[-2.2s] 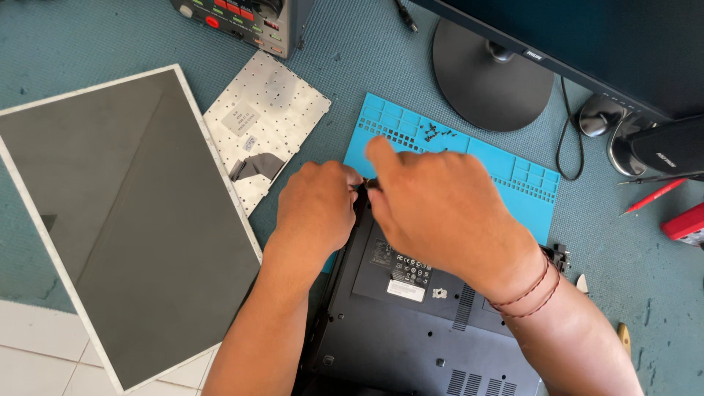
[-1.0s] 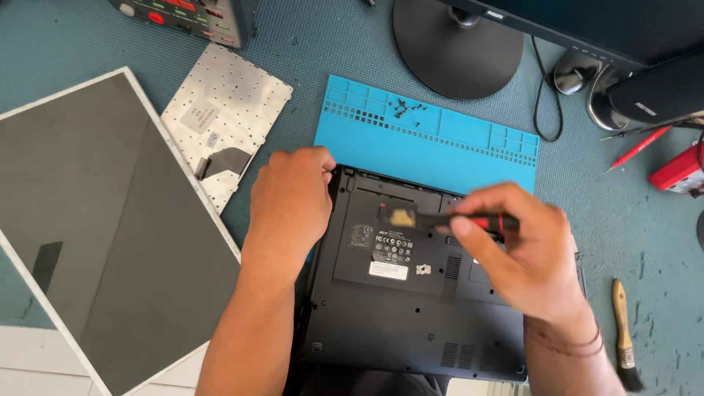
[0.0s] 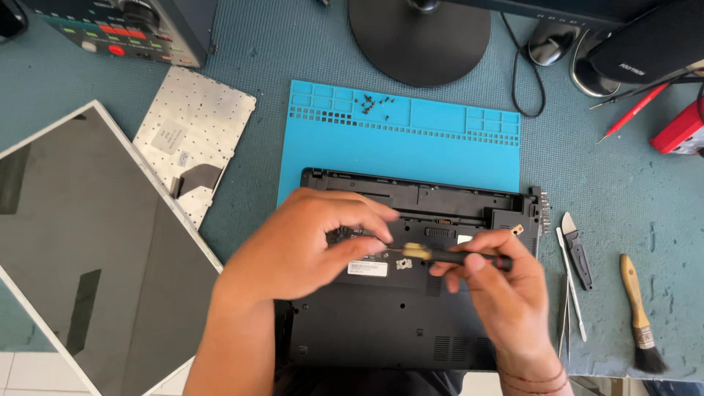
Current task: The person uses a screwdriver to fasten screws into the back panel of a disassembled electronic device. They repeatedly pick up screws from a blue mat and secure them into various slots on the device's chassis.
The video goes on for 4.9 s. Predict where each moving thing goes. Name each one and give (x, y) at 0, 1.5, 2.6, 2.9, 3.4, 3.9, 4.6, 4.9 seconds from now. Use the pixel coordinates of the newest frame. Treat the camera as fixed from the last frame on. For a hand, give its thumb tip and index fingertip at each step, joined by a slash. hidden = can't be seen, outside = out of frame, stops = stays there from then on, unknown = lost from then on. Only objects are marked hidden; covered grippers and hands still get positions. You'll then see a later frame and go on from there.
black and red screwdriver: (453, 256) (474, 257) (314, 181) (299, 184) stops
small black screw: (386, 250) (396, 235) hidden hidden hidden hidden hidden hidden
left hand: (382, 241)/(388, 243) (395, 232)/(401, 231) (282, 185)/(292, 190) (283, 189)/(292, 190) (289, 187)/(292, 189) (286, 187)/(292, 193) stops
right hand: (473, 260)/(469, 253) (490, 269)/(503, 260) (316, 186)/(313, 161) (305, 190)/(294, 172) (281, 184)/(331, 194) (291, 193)/(333, 190) (308, 201)/(306, 175) (295, 203)/(323, 186)

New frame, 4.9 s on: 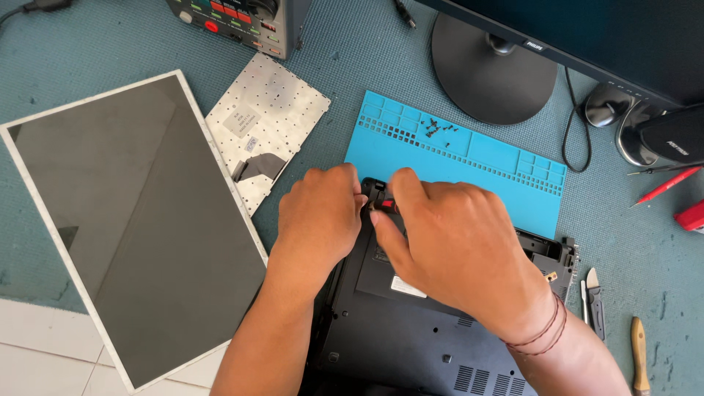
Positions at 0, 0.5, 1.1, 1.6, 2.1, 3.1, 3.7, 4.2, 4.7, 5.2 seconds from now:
black and red screwdriver: (386, 205) (376, 200) (380, 203) (396, 200) (386, 205) (388, 208) (378, 201) (390, 199) (390, 200) (576, 283)
left hand: (354, 194)/(351, 202) (355, 197)/(350, 202) (356, 197)/(351, 201) (357, 197)/(350, 203) (357, 197)/(350, 201) (358, 199)/(351, 202) (355, 198)/(349, 203) (357, 198)/(350, 201) (358, 174)/(357, 185) (507, 256)/(486, 265)
right hand: (379, 218)/(412, 207) (382, 212)/(403, 214) (385, 221)/(392, 194) (382, 202)/(426, 208) (389, 217)/(388, 188) (374, 210)/(416, 216) (384, 214)/(405, 209) (378, 206)/(413, 202) (380, 204)/(412, 208) (605, 289)/(595, 278)

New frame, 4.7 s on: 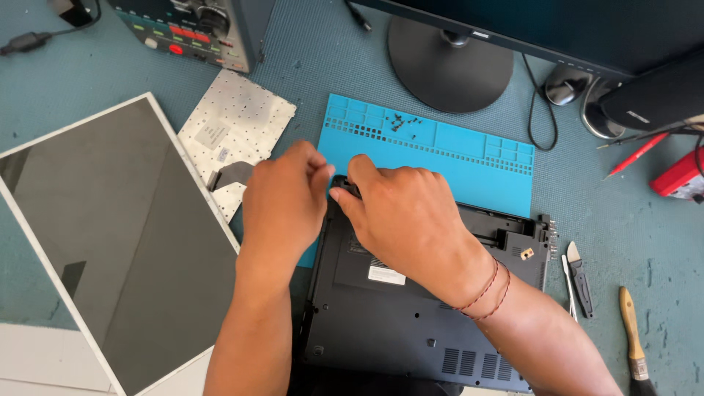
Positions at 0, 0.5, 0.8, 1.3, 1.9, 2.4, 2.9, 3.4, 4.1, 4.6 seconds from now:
black and red screwdriver: (350, 189) (535, 250) (545, 278) (541, 275) (527, 254) (514, 249) (622, 250) (654, 257) (646, 247) (617, 242)
small black screw: hidden hidden (481, 275) (476, 258) (451, 247) (456, 242) hidden hidden hidden hidden
left hand: (321, 169)/(321, 179) (457, 228)/(438, 238) (489, 277)/(482, 269) (486, 261)/(473, 261) (475, 264)/(474, 229) (411, 339)/(414, 260) (429, 319)/(429, 254) (505, 316)/(525, 259) (530, 332)/(552, 266) (531, 330)/(550, 269)
right hand: (341, 194)/(370, 194) (560, 252)/(554, 244) (578, 282)/(560, 268) (562, 286)/(558, 270) (545, 260)/(553, 250) (511, 251)/(531, 237) (636, 245)/(675, 238) (651, 252)/outside (633, 251)/(657, 219) (613, 249)/(621, 233)

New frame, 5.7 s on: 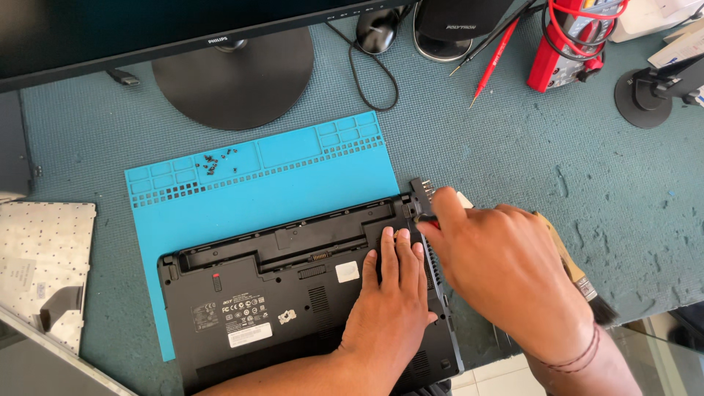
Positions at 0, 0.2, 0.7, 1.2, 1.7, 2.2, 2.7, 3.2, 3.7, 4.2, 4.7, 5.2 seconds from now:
black and red screwdriver: (429, 222) (431, 221) (427, 222) (435, 221) (426, 219) (434, 219) (434, 217) (437, 216) (442, 211) (300, 194) (238, 169) (253, 189)
small black screw: hidden hidden hidden hidden hidden hidden hidden hidden hidden hidden (192, 181) (194, 200)
left hand: (434, 311)/(419, 244) (434, 310)/(419, 243) (431, 314)/(419, 244) (432, 314)/(420, 244) (432, 314)/(420, 244) (432, 314)/(420, 244) (432, 314)/(420, 244) (433, 314)/(420, 244) (401, 332)/(397, 264) (266, 273)/(240, 242) (201, 248)/(180, 225) (171, 256)/(152, 214)
right hand: (429, 225)/(464, 229) (435, 235)/(442, 199) (436, 231)/(458, 217) (425, 220)/(466, 230) (438, 228)/(442, 212) (429, 220)/(463, 224) (430, 222)/(461, 220) (435, 223)/(468, 217) (426, 218)/(464, 214) (310, 195)/(314, 183) (242, 168)/(244, 162) (268, 178)/(267, 185)

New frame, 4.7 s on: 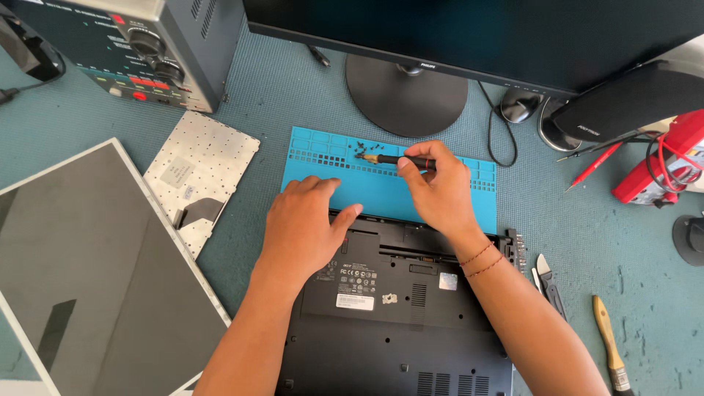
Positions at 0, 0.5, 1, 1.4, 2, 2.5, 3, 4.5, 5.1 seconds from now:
black and red screwdriver: (400, 161) (425, 181) (446, 230) (442, 239) (443, 241) (444, 240) (451, 245) (649, 248) (595, 244)
small black screw: (357, 155) (369, 170) (402, 223) (406, 226) (411, 229) (400, 230) (404, 237) hidden hidden
left hand: (355, 209)/(336, 185) (370, 203)/(356, 166) (406, 228)/(406, 216) (401, 224)/(406, 228) (408, 235)/(410, 227) (401, 231)/(405, 221) (403, 240)/(407, 230) (509, 317)/(510, 314) (521, 309)/(525, 314)
right hand: (406, 162)/(408, 157) (447, 177)/(437, 182) (477, 218)/(459, 234) (467, 227)/(449, 246) (472, 227)/(447, 244) (472, 229)/(450, 247) (481, 230)/(459, 248) (638, 245)/(679, 234) (595, 248)/(604, 225)

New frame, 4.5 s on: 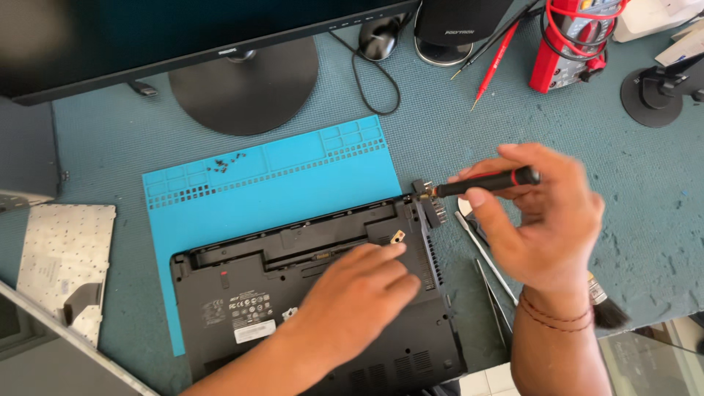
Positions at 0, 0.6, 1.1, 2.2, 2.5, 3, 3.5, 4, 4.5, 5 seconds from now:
black and red screwdriver: (482, 184) (441, 193) (417, 200) (421, 209) (431, 203) (429, 205) (421, 210) (437, 206) (426, 209) (429, 209)
left hand: (404, 297)/(408, 292) (428, 277)/(433, 280) (428, 279)/(432, 282) (416, 277)/(429, 281) (413, 279)/(426, 281) (413, 275)/(429, 276) (413, 274)/(428, 278) (411, 275)/(426, 281) (413, 272)/(429, 274) (410, 273)/(426, 280)
right hand: (472, 183)/(505, 154) (447, 195)/(442, 168) (421, 202)/(417, 180) (436, 219)/(428, 199) (419, 208)/(462, 208) (426, 218)/(440, 187) (430, 218)/(435, 208) (426, 208)/(470, 210) (427, 221)/(436, 195) (429, 218)/(459, 210)

